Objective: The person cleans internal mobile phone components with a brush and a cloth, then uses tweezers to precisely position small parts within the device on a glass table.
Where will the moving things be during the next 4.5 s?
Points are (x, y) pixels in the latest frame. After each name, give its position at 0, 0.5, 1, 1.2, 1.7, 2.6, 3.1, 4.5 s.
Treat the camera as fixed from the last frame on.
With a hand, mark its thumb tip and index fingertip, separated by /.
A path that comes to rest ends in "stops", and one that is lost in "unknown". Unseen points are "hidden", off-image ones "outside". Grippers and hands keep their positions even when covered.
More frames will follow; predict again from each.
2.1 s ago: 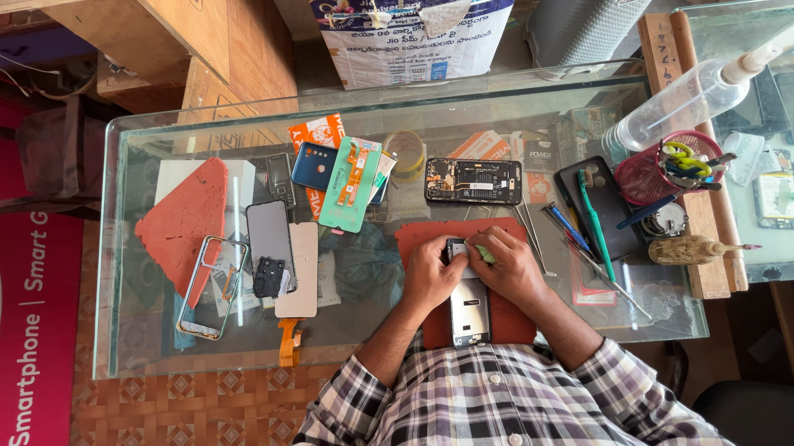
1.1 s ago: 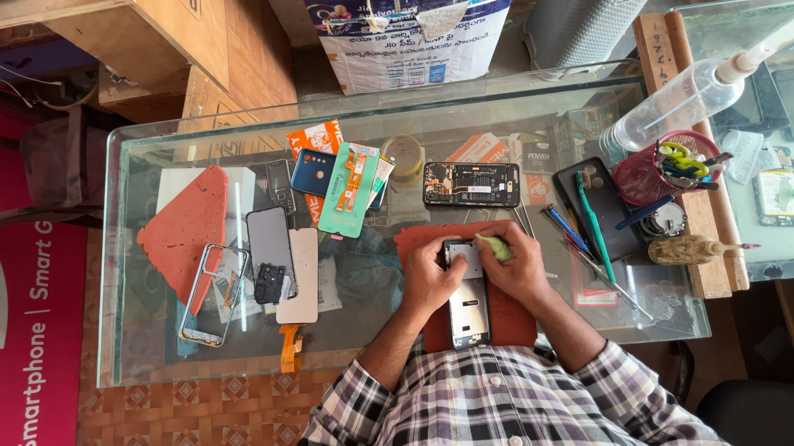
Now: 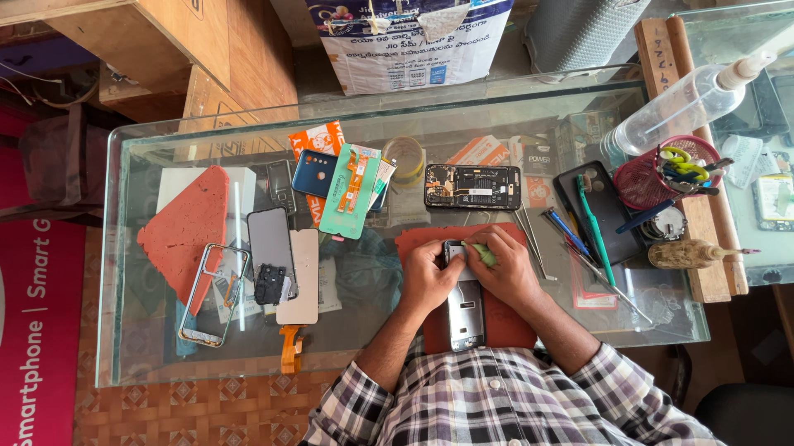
light green cloth: (484, 254) (483, 255) (482, 253) (481, 251) (480, 250) (479, 254) (487, 248) (535, 292)
right hand: (469, 249)/(471, 240) (469, 251)/(471, 241) (467, 249)/(469, 238) (467, 247)/(469, 237) (467, 247)/(469, 237) (468, 248)/(471, 239) (472, 242)/(475, 233) (522, 242)/(526, 239)

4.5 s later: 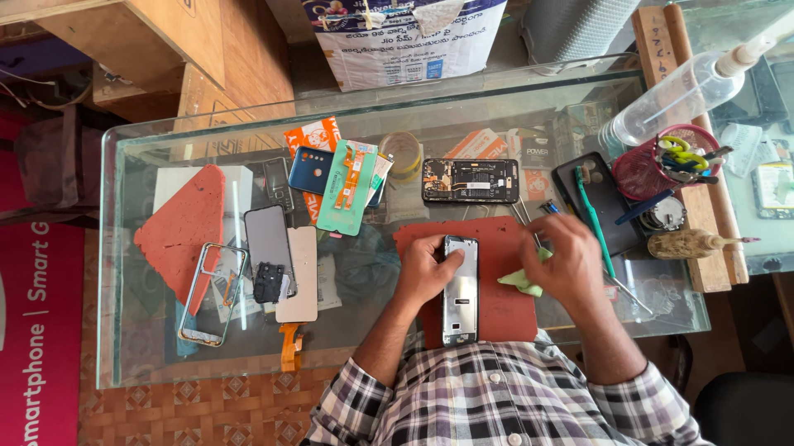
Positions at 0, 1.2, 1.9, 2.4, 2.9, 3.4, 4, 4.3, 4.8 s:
phone frame with silver metal plate: (460, 290) (452, 284) (442, 301) stops
metal tweezers: (522, 218) (523, 215) (522, 257) (525, 260) (506, 282) stops
left hand: (460, 252)/(463, 247) (457, 244)/(459, 240) (458, 263)/(461, 264) (457, 263)/(455, 266) stops
right hand: (522, 239)/(525, 236) (516, 228)/(528, 217) (502, 250)/(499, 251) (505, 254)/(510, 243) (481, 276)/(482, 268) stops

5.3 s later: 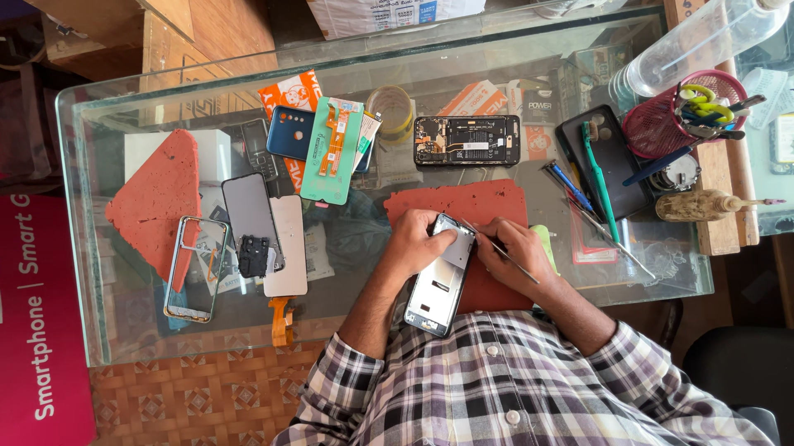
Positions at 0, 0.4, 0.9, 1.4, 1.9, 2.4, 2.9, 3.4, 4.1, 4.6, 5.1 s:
phone frame with silver metal plate: (440, 275) (439, 276) (440, 275) (440, 275) (440, 276) (439, 275) (449, 263) (496, 271) stops
metal tweezers: (502, 253) (502, 258) (503, 258) (503, 260) (502, 261) (499, 265) (536, 223) (529, 245) (529, 264) stops
left hand: (452, 231)/(450, 234) (453, 231)/(450, 234) (452, 230)/(447, 235) (453, 232)/(447, 236) (453, 232)/(447, 235) (451, 231)/(448, 234) (451, 221)/(454, 218) (472, 238)/(473, 230) (475, 241)/(467, 226) stops
right hand: (479, 240)/(483, 232) (477, 244)/(480, 237) (477, 243)/(480, 236) (479, 245)/(480, 236) (475, 245)/(480, 239) (474, 247)/(481, 241) (511, 212)/(503, 202) (490, 246)/(496, 247) (486, 251)/(504, 255) stops

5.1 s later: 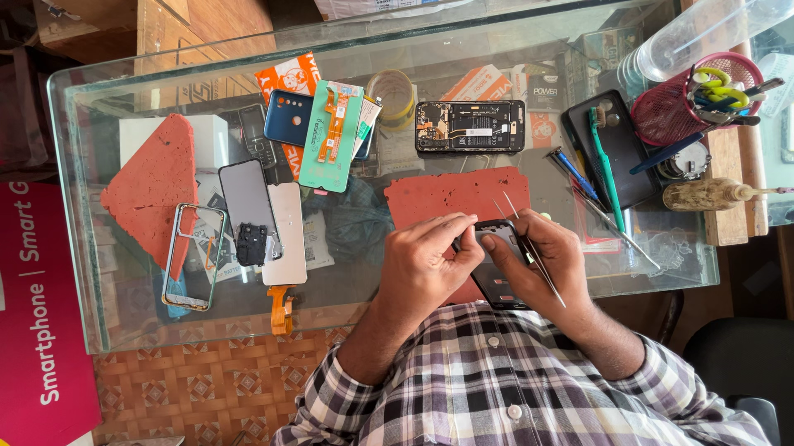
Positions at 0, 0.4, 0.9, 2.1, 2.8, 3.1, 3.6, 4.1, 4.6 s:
phone frame with silver metal plate: (499, 265) (499, 264) (500, 264) (501, 259) (511, 274) stops
metal tweezers: (532, 250) (533, 249) (535, 249) (546, 233) (553, 236) stops
left hand: (473, 228)/(470, 216) (476, 228)/(471, 217) (476, 228)/(472, 219) (483, 236)/(487, 218) (506, 269)/(504, 243) stops
right hand: (487, 241)/(509, 246) (487, 241)/(515, 249) (489, 243)/(515, 249) (503, 226)/(510, 202) (515, 252)/(518, 219) (517, 253)/(523, 230) stops

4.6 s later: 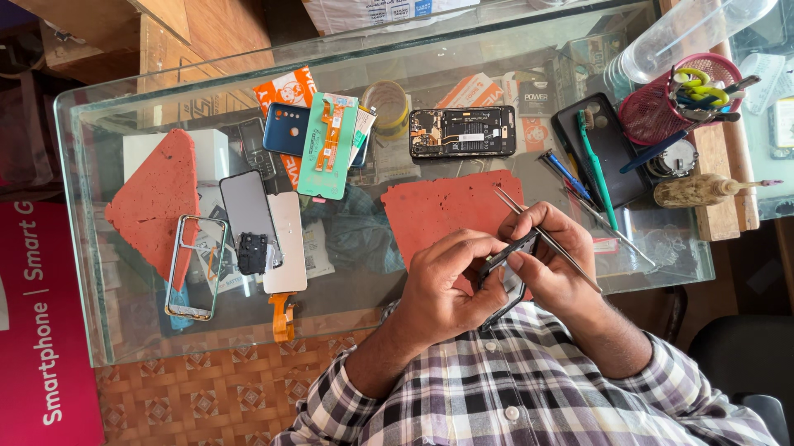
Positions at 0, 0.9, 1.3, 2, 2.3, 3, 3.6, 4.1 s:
phone frame with silver metal plate: (506, 279) (502, 270) (501, 272) (501, 273) (500, 273) (500, 274) (493, 282) (451, 250)
metal tweezers: (548, 239) (554, 247) (556, 248) (554, 247) (553, 247) (553, 248) (552, 235) (506, 225)
left hand: (504, 275)/(498, 247) (500, 270)/(498, 242) (503, 275)/(499, 245) (504, 273)/(501, 245) (507, 274)/(501, 246) (505, 274)/(500, 247) (493, 256)/(487, 233) (445, 205)/(445, 200)
right hand: (514, 256)/(520, 237) (512, 253)/(510, 237) (513, 257)/(515, 246) (514, 260)/(518, 250) (515, 260)/(517, 250) (514, 262)/(516, 250) (533, 233)/(508, 227) (481, 224)/(478, 208)

